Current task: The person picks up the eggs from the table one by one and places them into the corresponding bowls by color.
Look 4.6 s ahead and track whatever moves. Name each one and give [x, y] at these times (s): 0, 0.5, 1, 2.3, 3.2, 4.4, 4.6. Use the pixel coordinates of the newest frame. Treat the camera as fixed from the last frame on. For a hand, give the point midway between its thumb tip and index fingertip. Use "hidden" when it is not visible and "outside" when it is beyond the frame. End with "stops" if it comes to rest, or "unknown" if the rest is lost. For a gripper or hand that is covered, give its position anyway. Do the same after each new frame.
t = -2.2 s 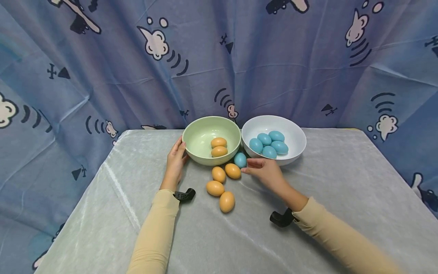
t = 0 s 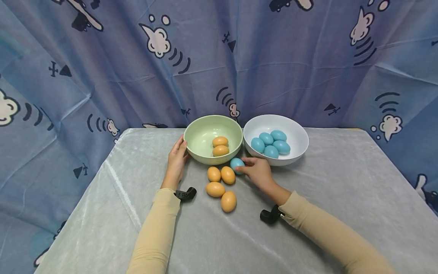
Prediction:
blue egg: [237, 165] [241, 157] [254, 143] [263, 152] stops
right hand: [246, 163] [249, 155] [263, 140] [270, 141] [244, 166] [235, 172] [236, 171]

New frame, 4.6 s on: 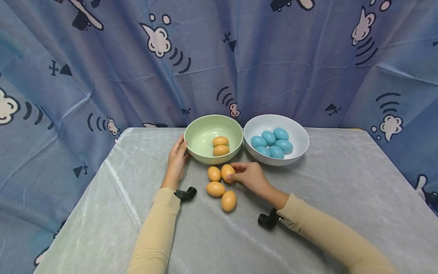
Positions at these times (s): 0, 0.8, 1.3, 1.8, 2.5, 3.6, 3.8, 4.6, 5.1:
orange egg: [228, 174] [225, 158] [219, 147] [213, 147] [213, 149] [209, 139] stops
right hand: [236, 171] [232, 154] [226, 146] [220, 145] [218, 151] [226, 154] [228, 159] [228, 170] [223, 172]

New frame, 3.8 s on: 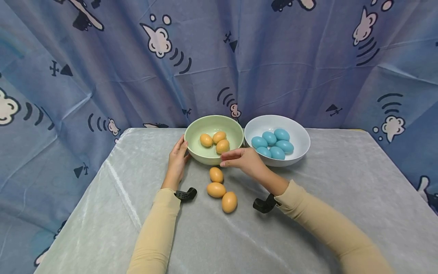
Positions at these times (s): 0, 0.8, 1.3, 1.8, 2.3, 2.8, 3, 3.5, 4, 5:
orange egg: [216, 175] [216, 175] [216, 175] [220, 171] [217, 155] [213, 146] [212, 147] [212, 148] stops
right hand: [228, 159] [228, 171] [223, 172] [227, 168] [224, 152] [221, 144] [220, 145] [219, 147] stops

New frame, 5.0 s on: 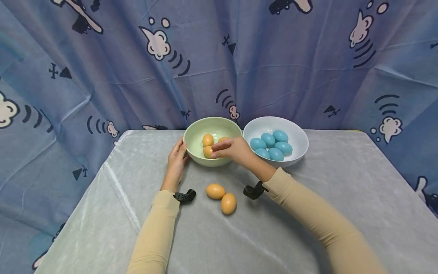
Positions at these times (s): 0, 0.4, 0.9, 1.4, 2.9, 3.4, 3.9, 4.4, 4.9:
orange egg: [216, 192] [216, 192] [216, 192] [214, 191] [203, 159] [201, 145] [200, 145] [201, 152] [201, 151]
right hand: [219, 151] [227, 167] [227, 181] [223, 187] [212, 156] [210, 143] [207, 144] [208, 145] [218, 156]

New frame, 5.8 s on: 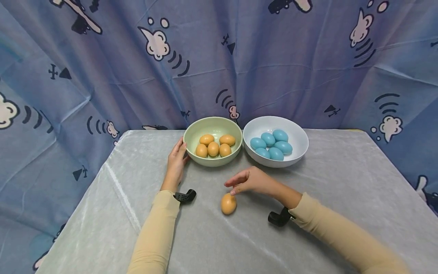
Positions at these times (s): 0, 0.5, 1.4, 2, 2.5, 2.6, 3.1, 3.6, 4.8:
orange egg: [229, 203] [229, 203] [229, 206] [229, 206] [230, 206] [229, 206] [228, 200] [222, 165] [215, 152]
right hand: [235, 189] [236, 195] [236, 202] [237, 202] [237, 202] [237, 202] [237, 197] [232, 163] [221, 151]

